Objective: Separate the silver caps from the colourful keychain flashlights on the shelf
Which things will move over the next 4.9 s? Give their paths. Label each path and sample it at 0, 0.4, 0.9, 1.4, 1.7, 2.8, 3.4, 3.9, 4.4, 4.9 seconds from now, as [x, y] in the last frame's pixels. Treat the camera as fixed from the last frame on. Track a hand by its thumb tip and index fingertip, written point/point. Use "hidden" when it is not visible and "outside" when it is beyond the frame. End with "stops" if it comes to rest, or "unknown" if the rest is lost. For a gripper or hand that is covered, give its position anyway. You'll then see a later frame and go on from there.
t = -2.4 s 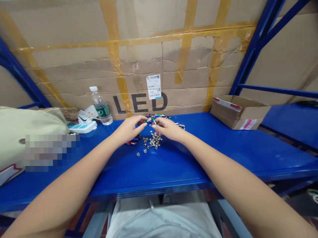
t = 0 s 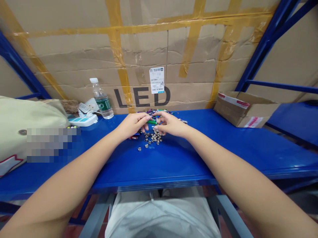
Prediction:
green carabiner clip: hidden [157, 121] [158, 116] [157, 116] [158, 114] [156, 123] [158, 116] [157, 116] [155, 118] [159, 116]
right hand: [154, 128]/[151, 117] [155, 128]/[154, 117] [155, 124]/[157, 113] [157, 121]/[156, 112] [160, 114]/[160, 115] [156, 120]/[152, 116] [158, 118]/[156, 116] [158, 116]/[156, 116] [155, 121]/[152, 123] [156, 119]/[160, 126]

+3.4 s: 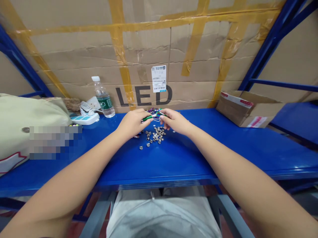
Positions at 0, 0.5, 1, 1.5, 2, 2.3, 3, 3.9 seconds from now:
green keychain flashlight: [148, 118] [154, 115] [153, 114] [154, 116] [154, 116] [154, 116] [152, 117] [148, 126]
green carabiner clip: [160, 115] [159, 115] [157, 117] [161, 115] [161, 115] [161, 114] [160, 114] [173, 119]
left hand: [152, 119]/[153, 116] [154, 115]/[153, 123] [153, 114]/[152, 124] [153, 117]/[151, 126] [153, 115]/[149, 127] [154, 117]/[148, 127] [153, 121]/[144, 126] [153, 129]/[148, 130]
right hand: [159, 117]/[157, 115] [160, 115]/[158, 114] [156, 120]/[154, 121] [158, 118]/[161, 124] [158, 118]/[164, 121] [159, 117]/[164, 122] [159, 118]/[161, 121] [171, 117]/[175, 120]

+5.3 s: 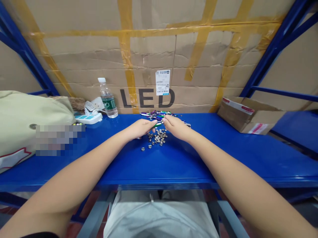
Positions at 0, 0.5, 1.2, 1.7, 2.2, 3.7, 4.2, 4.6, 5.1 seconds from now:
green keychain flashlight: [157, 124] [150, 125] [152, 123] [143, 120] [145, 123] hidden hidden hidden hidden
small silver cap: [162, 122] [165, 123] [163, 126] [158, 130] [147, 141] hidden hidden hidden hidden
left hand: [159, 121]/[154, 132] [150, 128]/[153, 126] [146, 123]/[152, 123] [145, 120]/[149, 121] [140, 124]/[143, 125] [165, 121]/[162, 121] [165, 120]/[162, 113] [159, 124]/[162, 122] [158, 118]/[161, 120]
right hand: [162, 119]/[166, 125] [165, 122]/[169, 129] [163, 126]/[163, 128] [160, 130]/[158, 131] [148, 140]/[147, 140] [172, 117]/[169, 116] [163, 119]/[160, 115] [164, 114]/[163, 115] [161, 120]/[158, 118]

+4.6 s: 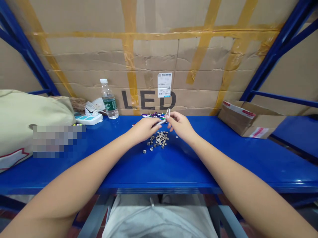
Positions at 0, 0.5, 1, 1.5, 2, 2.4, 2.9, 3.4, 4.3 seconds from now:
silver keychain flashlight: [159, 124] [159, 119] [158, 120] [162, 119] [162, 118] [162, 117] [162, 118] stops
silver carabiner clip: [168, 114] [165, 118] [167, 119] [167, 124] [169, 121] [168, 118] stops
left hand: [161, 126]/[163, 124] [160, 120]/[162, 122] [160, 120]/[161, 125] [163, 119]/[164, 126] [162, 117]/[164, 124] [162, 117]/[164, 124] [162, 119]/[164, 122] stops
right hand: [166, 117]/[165, 117] [162, 122]/[159, 120] [166, 119]/[162, 116] [165, 120]/[162, 123] [166, 119]/[165, 118] [166, 120]/[162, 115] [166, 119]/[164, 117] [166, 120]/[164, 116] [170, 114]/[168, 116]

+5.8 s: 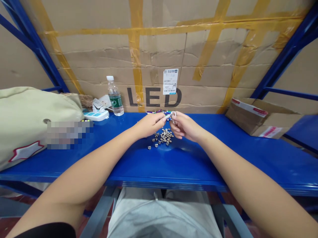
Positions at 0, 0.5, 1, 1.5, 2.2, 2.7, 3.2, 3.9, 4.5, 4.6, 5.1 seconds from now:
silver keychain flashlight: [166, 117] [165, 117] [167, 129] [163, 123] [165, 119] [166, 119] [163, 120] [162, 126] [163, 124] [163, 125] [158, 126]
silver carabiner clip: [173, 116] [172, 115] [173, 113] [191, 116] hidden hidden hidden hidden hidden hidden hidden
small silver cap: hidden hidden [172, 127] [167, 121] [170, 118] [170, 119] [169, 120] [168, 125] [168, 124] [168, 124] [172, 127]
left hand: [166, 119]/[162, 125] [164, 119]/[160, 123] [166, 130]/[161, 129] [164, 125]/[160, 125] [165, 121]/[163, 121] [165, 117]/[163, 125] [164, 115]/[159, 122] [164, 120]/[156, 131] [164, 119]/[158, 129] [164, 120]/[158, 130] [162, 127]/[161, 127]
right hand: [170, 116]/[174, 120] [170, 118]/[174, 122] [173, 114]/[176, 119] [186, 117]/[188, 121] [171, 117]/[174, 124] [171, 119]/[174, 123] [169, 120]/[172, 124] [167, 126]/[171, 130] [168, 125]/[170, 130] [169, 126]/[170, 131] [173, 128]/[176, 133]

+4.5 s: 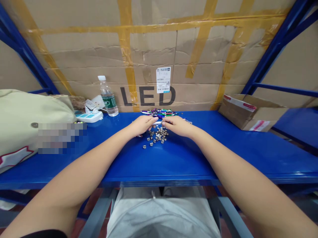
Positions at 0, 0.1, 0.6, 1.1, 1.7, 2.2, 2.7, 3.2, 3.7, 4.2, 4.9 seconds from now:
silver keychain flashlight: [158, 123] [158, 124] [153, 125] [155, 124] [150, 118] [140, 121] [141, 119] [141, 119] [141, 119] [141, 119] hidden
small silver cap: [162, 122] [162, 123] [166, 125] [165, 125] [163, 124] [156, 124] hidden hidden hidden hidden hidden
purple keychain flashlight: hidden hidden hidden hidden hidden hidden hidden hidden [154, 106] [155, 111] [156, 120]
left hand: [158, 118]/[153, 128] [158, 119]/[153, 129] [156, 125]/[156, 126] [155, 124]/[158, 124] [148, 121]/[151, 121] [134, 118]/[137, 119] [130, 122]/[135, 123] [146, 113]/[147, 114] [155, 105]/[156, 106] [152, 109]/[151, 108] [159, 122]/[161, 120]
right hand: [162, 123]/[164, 128] [163, 124]/[165, 129] [167, 126]/[171, 131] [167, 126]/[169, 131] [164, 125]/[168, 130] [157, 124]/[156, 126] [154, 127]/[157, 130] [163, 120]/[161, 121] [170, 115]/[168, 115] [164, 116]/[161, 118] [163, 115]/[161, 115]

